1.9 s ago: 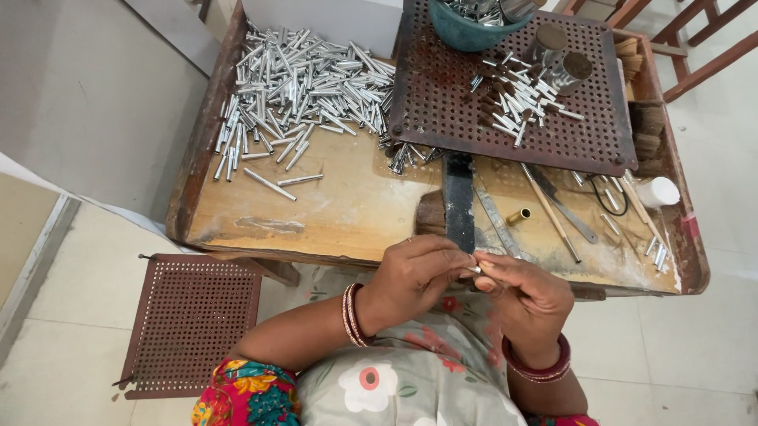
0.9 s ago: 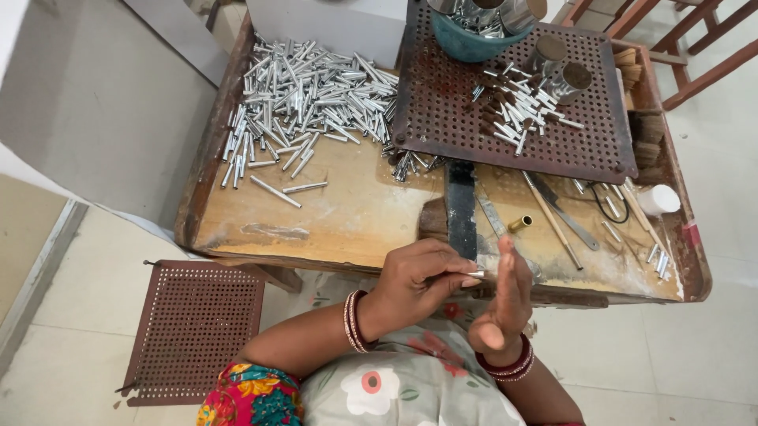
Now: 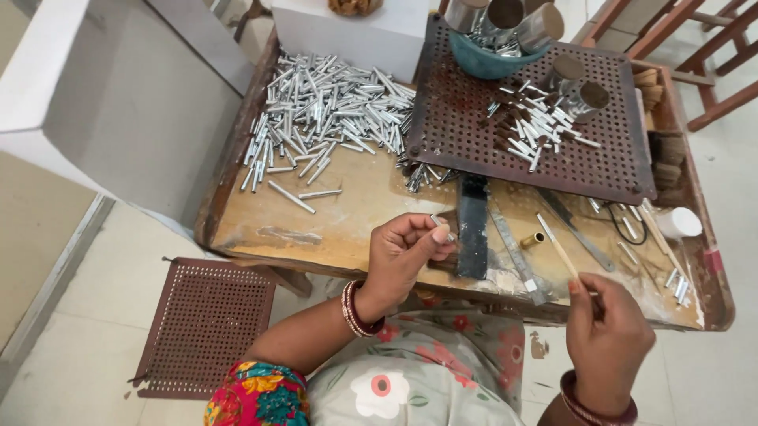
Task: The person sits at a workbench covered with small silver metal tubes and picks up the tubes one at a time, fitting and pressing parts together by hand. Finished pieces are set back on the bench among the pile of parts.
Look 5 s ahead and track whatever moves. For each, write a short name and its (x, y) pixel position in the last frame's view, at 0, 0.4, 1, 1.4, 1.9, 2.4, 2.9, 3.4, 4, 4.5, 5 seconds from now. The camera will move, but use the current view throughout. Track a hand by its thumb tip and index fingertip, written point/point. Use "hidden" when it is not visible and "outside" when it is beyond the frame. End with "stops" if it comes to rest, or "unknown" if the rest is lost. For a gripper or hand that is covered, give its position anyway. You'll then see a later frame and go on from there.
small silver metal tube: (442, 228) (449, 231) (473, 254) (499, 287) (486, 294) (494, 298) (553, 304) (544, 307) (497, 281) (498, 220) (501, 152)
wooden stick with metal tip: (561, 252) (495, 278) (566, 244) (565, 230) stops
tuft of brown bristles: hidden hidden (465, 246) (489, 273) (488, 274) (486, 275) (547, 290) (538, 296) (493, 271) (492, 202) (491, 136)
left hand: (440, 233)/(442, 231) (445, 235)/(449, 230) (467, 254)/(469, 252) (492, 289)/(499, 274) (473, 266)/(473, 275) (490, 295)/(489, 290) (504, 342)/(508, 319) (499, 343)/(489, 329) (494, 291)/(499, 290) (445, 284)/(455, 234) (410, 240)/(402, 187)
right hand: (567, 282)/(576, 285) (517, 297)/(527, 289) (571, 262)/(578, 254) (495, 299)/(501, 284) (488, 305)/(495, 297) (486, 317)/(496, 323) (555, 317)/(565, 310) (550, 325)/(550, 314) (500, 300)/(501, 286) (500, 234)/(506, 221) (453, 266)/(459, 258)

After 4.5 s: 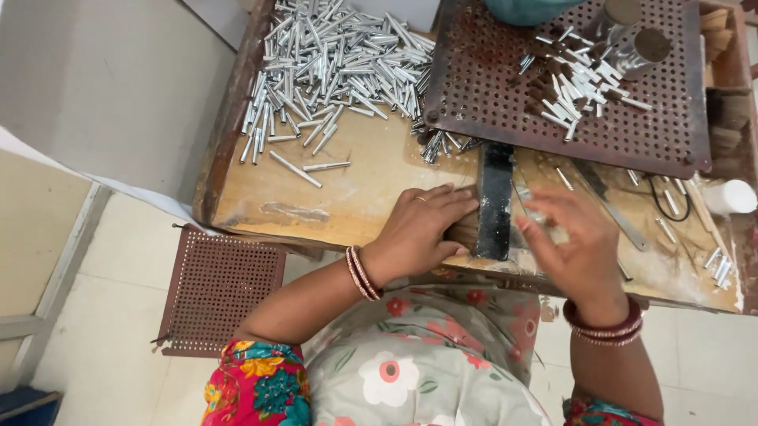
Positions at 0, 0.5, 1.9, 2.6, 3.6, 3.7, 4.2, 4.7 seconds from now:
small silver metal tube: (525, 196) (530, 119) stops
small brass cylinder: (569, 213) (569, 213) (569, 213) (569, 213) (569, 213) (577, 213) (585, 218) (587, 214)
tuft of brown bristles: (517, 178) (519, 99) stops
tuft of brown bristles: hidden (466, 239) (512, 259) (574, 207) (572, 207) (571, 207) (582, 212) (580, 206)
left hand: (462, 264)/(474, 210) (423, 224)/(415, 162) (510, 258)/(503, 258) (567, 221)/(593, 159) (526, 226)/(551, 153) (508, 217)/(513, 168) (446, 190)/(440, 199) (444, 193)/(438, 184)
right hand: (526, 213)/(533, 197) (472, 247)/(478, 239) (507, 257)/(521, 243) (591, 207)/(587, 206) (551, 229)/(603, 183) (564, 214)/(611, 182) (558, 213)/(573, 209) (554, 211)/(572, 213)

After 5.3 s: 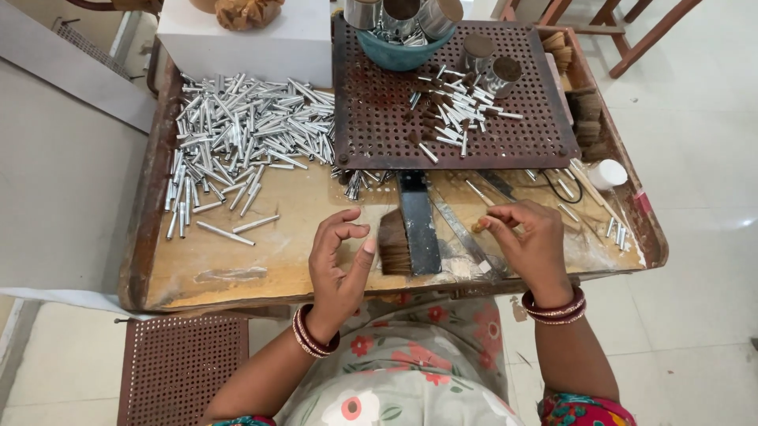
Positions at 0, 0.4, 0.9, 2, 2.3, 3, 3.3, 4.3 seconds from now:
small silver metal tube: hidden hidden hidden hidden (383, 232) (446, 278) stops
tuft of brown bristles: (486, 220) (493, 216) (472, 257) (482, 254) (459, 256) (460, 277) (455, 280) hidden
left hand: (371, 241)/(363, 233) (394, 240)/(385, 232) (460, 259)/(465, 258) (250, 195)/(246, 182) (368, 235)/(364, 218) (432, 282)/(435, 269) (426, 281)/(434, 270) (439, 289)/(437, 277)
right hand: (481, 219)/(492, 210) (481, 218)/(486, 218) (495, 258)/(490, 252) (493, 249)/(495, 247) (472, 258)/(474, 252) (474, 274)/(468, 267) (461, 278)/(471, 267) (460, 344)/(457, 256)

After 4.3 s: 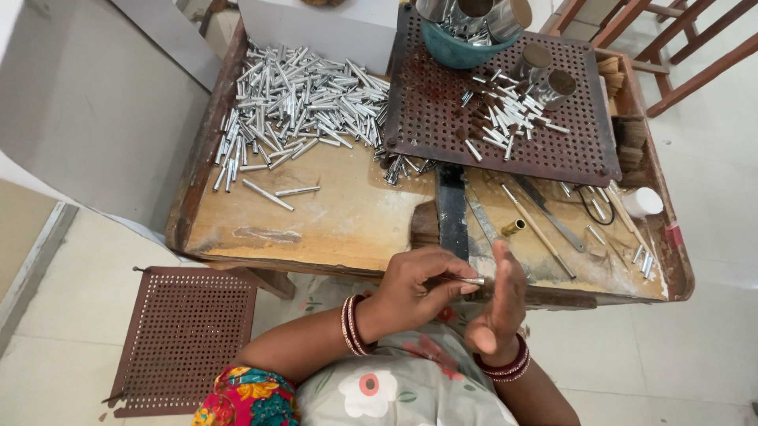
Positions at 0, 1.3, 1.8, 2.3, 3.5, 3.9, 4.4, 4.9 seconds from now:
small silver metal tube: (473, 282) (426, 225) (431, 228) (465, 262) (485, 283) (495, 292) (521, 300) (520, 296)
wooden stick with metal tip: (539, 232) (555, 240) (481, 267) (547, 224) stops
tuft of brown bristles: hidden hidden hidden (456, 250) (479, 260) (495, 277) (514, 287) (513, 285)
left hand: (466, 287)/(467, 275) (423, 230)/(427, 225) (430, 233)/(435, 229) (457, 260)/(466, 253) (464, 264)/(472, 270) (489, 300)/(491, 298) (480, 339)/(466, 324) (486, 337)/(472, 321)
right hand: (481, 342)/(491, 257) (555, 260)/(559, 259) (499, 283)/(509, 278) (511, 262)/(521, 250) (484, 297)/(488, 287) (492, 311)/(507, 303) (529, 312)/(530, 301) (529, 312)/(527, 298)

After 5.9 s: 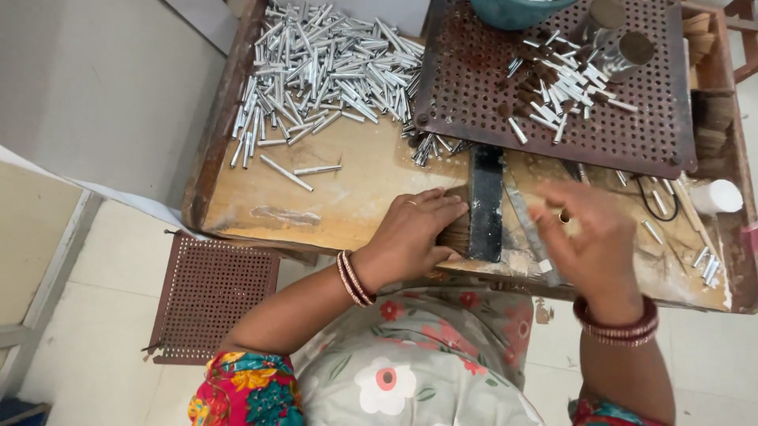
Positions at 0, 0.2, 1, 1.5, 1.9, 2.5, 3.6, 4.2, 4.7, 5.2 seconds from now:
tuft of brown bristles: hidden hidden (450, 233) (496, 241) (506, 265) (571, 216) (559, 226) (558, 224) (562, 224) (563, 219)
left hand: (453, 258)/(466, 195) (486, 261)/(468, 178) (442, 247)/(444, 222) (443, 249)/(443, 233) (500, 266)/(491, 266) (542, 279)/(550, 218) (509, 231)/(538, 153) (392, 182)/(385, 189) (405, 193)/(396, 175) (405, 192)/(396, 176)
right hand: (537, 195)/(547, 182) (497, 253)/(505, 243) (457, 238)/(463, 235) (501, 243)/(506, 243) (501, 264)/(514, 258) (585, 215)/(583, 210) (537, 257)/(595, 207) (534, 230)/(551, 222) (532, 230)/(550, 227) (539, 224)/(556, 214)

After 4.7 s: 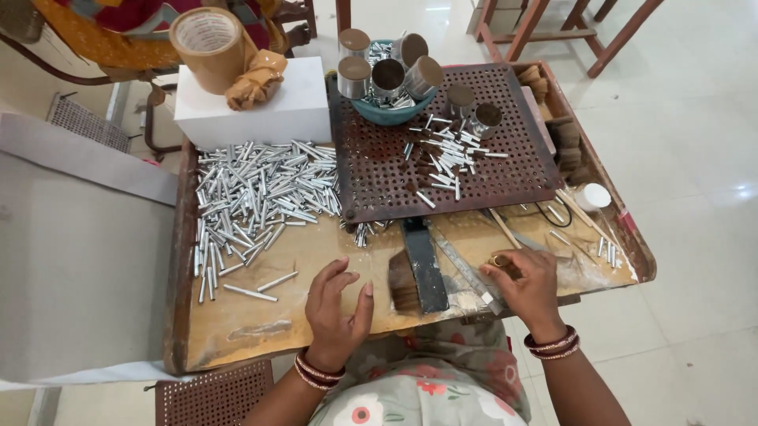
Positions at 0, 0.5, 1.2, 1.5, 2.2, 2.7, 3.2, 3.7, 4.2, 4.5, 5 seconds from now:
small silver metal tube: hidden hidden hidden hidden hidden hidden hidden hidden hidden (442, 315) (467, 334)
small brass cylinder: (502, 263) (499, 263) (500, 271) (497, 282) stops
tuft of brown bristles: (501, 259) (499, 257) (496, 263) (500, 269) (512, 305) (503, 320) (483, 324) (472, 309) (497, 298) (488, 309) (479, 329)
left hand: (366, 286)/(352, 275) (365, 286)/(353, 276) (392, 291)/(379, 285) (440, 301)/(429, 290) (498, 310)/(495, 297) (498, 320)/(492, 320) (475, 327)/(472, 325) (404, 290)/(396, 288) (254, 241)/(252, 235) (404, 313)/(410, 298) (463, 343)/(460, 330)
right hand: (481, 272)/(493, 264) (483, 267)/(493, 254) (480, 274)/(495, 268) (494, 272)/(500, 260) (537, 301)/(531, 292) (513, 320)/(508, 306) (482, 336)/(475, 300) (471, 304)/(472, 298) (507, 293)/(507, 288) (496, 308)/(496, 299) (491, 319)/(485, 312)

